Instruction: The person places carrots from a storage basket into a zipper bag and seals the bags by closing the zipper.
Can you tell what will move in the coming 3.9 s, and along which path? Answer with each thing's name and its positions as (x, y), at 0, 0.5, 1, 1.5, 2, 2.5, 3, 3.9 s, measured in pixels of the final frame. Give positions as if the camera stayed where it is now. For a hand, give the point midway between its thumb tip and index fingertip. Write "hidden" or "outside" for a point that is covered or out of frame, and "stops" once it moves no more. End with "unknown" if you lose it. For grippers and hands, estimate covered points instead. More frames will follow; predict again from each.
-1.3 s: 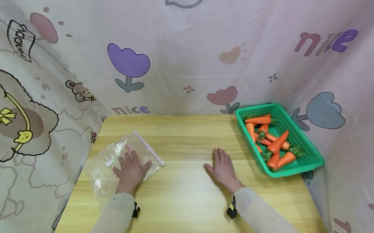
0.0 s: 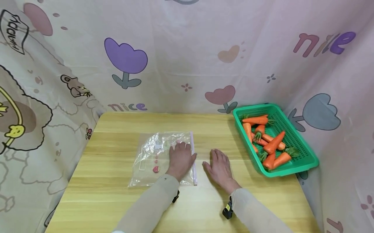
clear zipper bag: (163, 159) (162, 159) (161, 157) (161, 151) (169, 152) (178, 155) (179, 162) (167, 162)
left hand: (188, 151) (187, 153) (184, 150) (179, 145) (186, 149) (170, 155) unknown
right hand: (205, 157) (206, 159) (205, 158) (206, 157) (196, 148) (204, 148) (203, 149) (197, 154)

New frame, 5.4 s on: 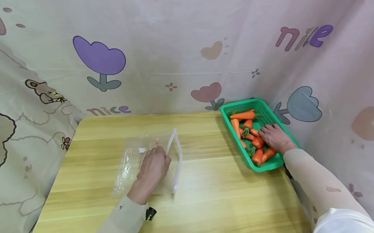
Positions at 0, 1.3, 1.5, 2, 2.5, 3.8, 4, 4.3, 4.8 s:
clear zipper bag: (148, 164) (148, 159) (148, 156) (147, 153) (161, 153) (155, 164) (152, 165) (152, 162) (153, 160)
carrot with green top: (259, 141) (263, 117) (245, 120) (196, 137) (181, 140) (171, 160) stops
left hand: (161, 160) (156, 152) (155, 149) (154, 145) (155, 147) (159, 151) stops
right hand: (262, 135) (269, 119) (251, 121) (203, 135) (183, 139) (175, 138) (174, 138) (175, 140) (209, 126)

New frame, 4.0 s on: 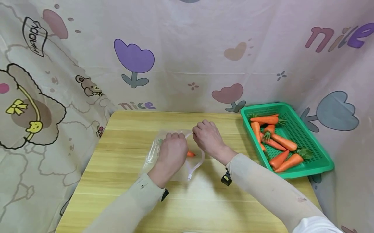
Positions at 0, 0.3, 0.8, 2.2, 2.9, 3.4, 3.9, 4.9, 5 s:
clear zipper bag: (171, 157) (171, 154) (172, 152) (169, 150) (168, 149) (166, 150) (167, 148) (177, 152) (178, 152)
carrot with green top: (188, 154) (189, 153) (188, 153) (187, 150) (185, 150) (184, 151) (185, 150) (193, 149) (193, 148)
long carrot with green top: (266, 120) (266, 120) (266, 120) (264, 120) (266, 119) (265, 117) (244, 116) (192, 138) (191, 138)
right hand: (192, 134) (193, 136) (227, 125) (272, 120) (275, 122) (275, 122) (257, 121) (200, 142) (197, 141)

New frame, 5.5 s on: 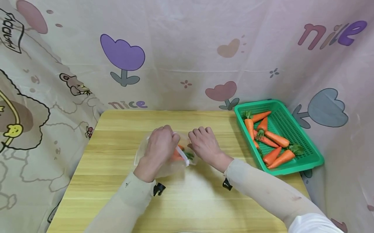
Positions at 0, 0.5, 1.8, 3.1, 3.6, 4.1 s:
long carrot with green top: (178, 151) (178, 148) (159, 140) stops
left hand: (168, 139) (171, 143) (173, 147) (174, 151) stops
right hand: (187, 142) (190, 141) (228, 124) (269, 123) (254, 123) (249, 123)

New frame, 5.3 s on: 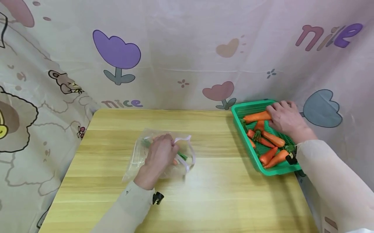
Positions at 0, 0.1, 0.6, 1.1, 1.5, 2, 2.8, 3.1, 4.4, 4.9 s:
clear zipper bag: (158, 155) (158, 156) (159, 154) (161, 153) (156, 153) (165, 149) (164, 149) (164, 148) (166, 146) (165, 145)
long carrot with short stem: (258, 116) (257, 116) (222, 135) (185, 147) (181, 152) (171, 146) hidden hidden hidden hidden
left hand: (170, 147) (169, 147) (167, 144) (172, 142) (174, 141) (164, 136) (164, 137) (164, 138) stops
right hand: (268, 118) (267, 118) (229, 135) (188, 150) (176, 155) (189, 153) (188, 147) (189, 148) (254, 117) (263, 116)

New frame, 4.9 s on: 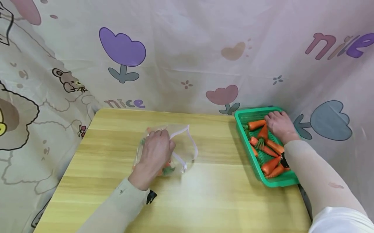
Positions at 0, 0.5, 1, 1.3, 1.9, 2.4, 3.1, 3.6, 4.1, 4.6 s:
carrot with green top: (258, 124) (256, 125) (256, 125) (255, 126) (256, 125) (259, 127) (263, 129) (260, 122) (221, 142) (187, 142)
left hand: (163, 144) (164, 144) (164, 144) (164, 144) (164, 144) (164, 144) (164, 142) (163, 140) (164, 138) (170, 139)
right hand: (268, 123) (264, 124) (262, 124) (262, 126) (262, 124) (264, 128) (267, 133) (264, 127) (226, 143) (192, 143)

